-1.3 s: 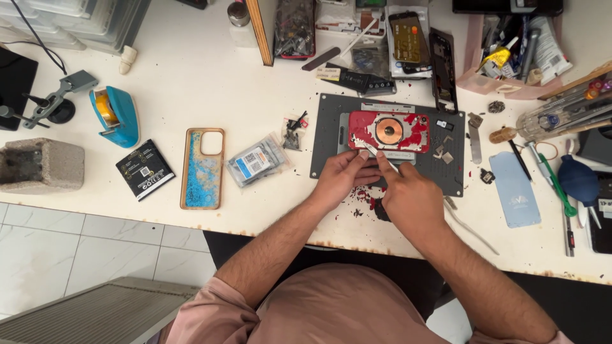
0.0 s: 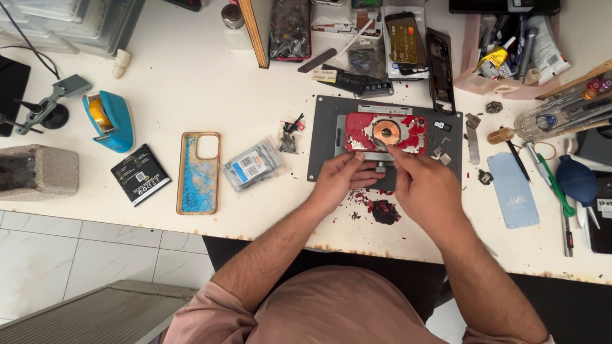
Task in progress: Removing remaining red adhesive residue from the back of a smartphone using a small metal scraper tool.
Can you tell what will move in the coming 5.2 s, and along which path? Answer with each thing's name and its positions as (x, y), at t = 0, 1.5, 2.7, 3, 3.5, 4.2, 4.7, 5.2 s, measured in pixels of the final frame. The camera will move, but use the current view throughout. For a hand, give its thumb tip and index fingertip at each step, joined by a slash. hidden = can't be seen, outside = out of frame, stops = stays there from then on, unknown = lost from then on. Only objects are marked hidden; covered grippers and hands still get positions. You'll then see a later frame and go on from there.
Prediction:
metal scalpel scraper: (385, 146) (376, 158) (380, 149) (422, 81) (424, 90) (438, 114) (435, 129) (414, 138)
left hand: (362, 153)/(372, 155) (361, 155)/(372, 159) (361, 154)/(371, 155) (364, 154)/(371, 153) (354, 134)/(359, 137) (360, 122)/(354, 113) (364, 128)/(357, 120) (367, 135)/(356, 113)
right hand: (401, 166)/(391, 150) (386, 177)/(371, 153) (379, 163)/(385, 148) (412, 89)/(427, 102) (403, 105)/(423, 114) (412, 126)/(426, 139) (433, 144)/(423, 150) (426, 160)/(418, 142)

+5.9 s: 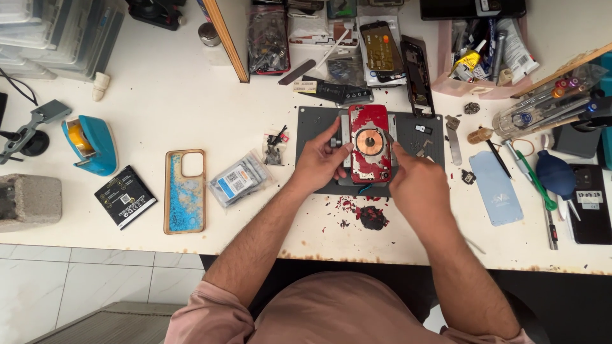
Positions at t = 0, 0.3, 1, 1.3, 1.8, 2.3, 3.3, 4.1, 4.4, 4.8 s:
right hand: (407, 169)/(396, 148) (406, 169)/(396, 146) (408, 166)/(397, 146) (409, 167)/(396, 146) (414, 163)/(402, 142) (412, 165)/(399, 148) (410, 164)/(400, 146) (415, 159)/(403, 144) stops

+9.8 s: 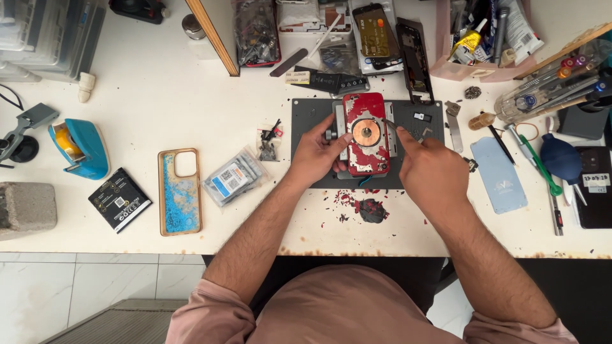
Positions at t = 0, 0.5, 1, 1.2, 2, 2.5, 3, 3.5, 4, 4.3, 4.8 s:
metal scalpel scraper: (394, 126) (395, 126) (394, 126) (394, 126) (393, 125) (394, 129) (396, 126) (407, 136) (473, 172) (481, 194) (477, 188)
left hand: (349, 138)/(336, 117) (348, 137)/(336, 116) (349, 137)/(337, 117) (349, 138)/(337, 117) (349, 137)/(337, 116) (349, 139)/(337, 116) (348, 136)/(335, 116) (333, 120)/(324, 109) (330, 124)/(321, 109) (335, 128)/(329, 115) (344, 142)/(333, 116)
right hand: (415, 148)/(403, 133) (415, 155)/(401, 134) (416, 153)/(402, 132) (414, 153)/(402, 134) (413, 150)/(398, 133) (409, 152)/(395, 133) (413, 142)/(403, 130) (416, 143)/(408, 135) (480, 179)/(478, 171) (489, 205)/(489, 199) (486, 186)/(499, 171)

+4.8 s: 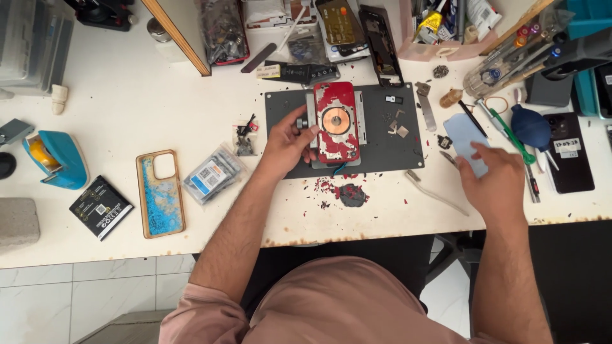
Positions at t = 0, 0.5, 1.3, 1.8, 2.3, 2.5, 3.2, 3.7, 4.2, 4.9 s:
left hand: (316, 129)/(305, 106) (304, 114)/(302, 105) (296, 115)/(298, 110) (286, 114)/(287, 106) (295, 117)/(298, 117) (299, 117)/(302, 115) (287, 134)/(289, 130) (290, 134)/(287, 124) (311, 140)/(306, 124) (292, 162)/(291, 151)
right hand: (460, 160)/(471, 144) (445, 103)/(465, 80) (455, 153)/(465, 175) (452, 158)/(452, 155) (450, 156)/(457, 145) (458, 169)/(460, 164) (409, 274)/(412, 266) (413, 265)/(412, 255) (387, 229)/(400, 216) (371, 171)/(379, 161)

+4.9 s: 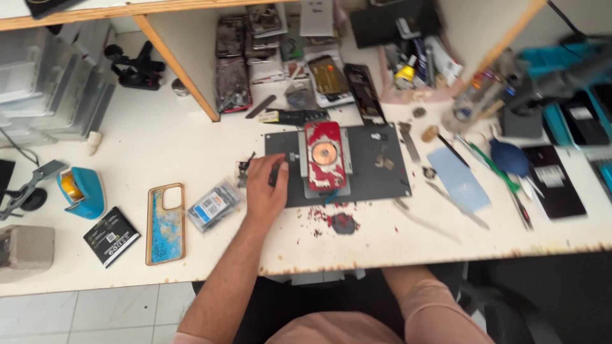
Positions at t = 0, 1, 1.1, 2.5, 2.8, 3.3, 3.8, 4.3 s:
white cleaning brush: (426, 223) (426, 223) (426, 223) (426, 223) (426, 223) (446, 200) (383, 200) (373, 204)
bin with purple liner: hidden hidden hidden (348, 261) (336, 273) (346, 282) stops
clump of dark and red scrapings: (342, 224) (342, 224) (342, 224) (342, 224) (342, 224) (342, 224) (342, 224) (358, 223)
left hand: (285, 164)/(285, 154) (286, 134)/(282, 132) (278, 135)/(281, 131) (304, 249)/(279, 248) (288, 272)/(292, 266) (289, 285)/(293, 277) (289, 293)/(290, 282) (288, 291)/(290, 283)
right hand: (366, 182)/(374, 173) (356, 191)/(359, 181) (355, 194)/(358, 184) (356, 284)/(354, 286) (361, 316)/(345, 295) (462, 212)/(453, 201) (406, 211)/(389, 199) (400, 218)/(381, 207)

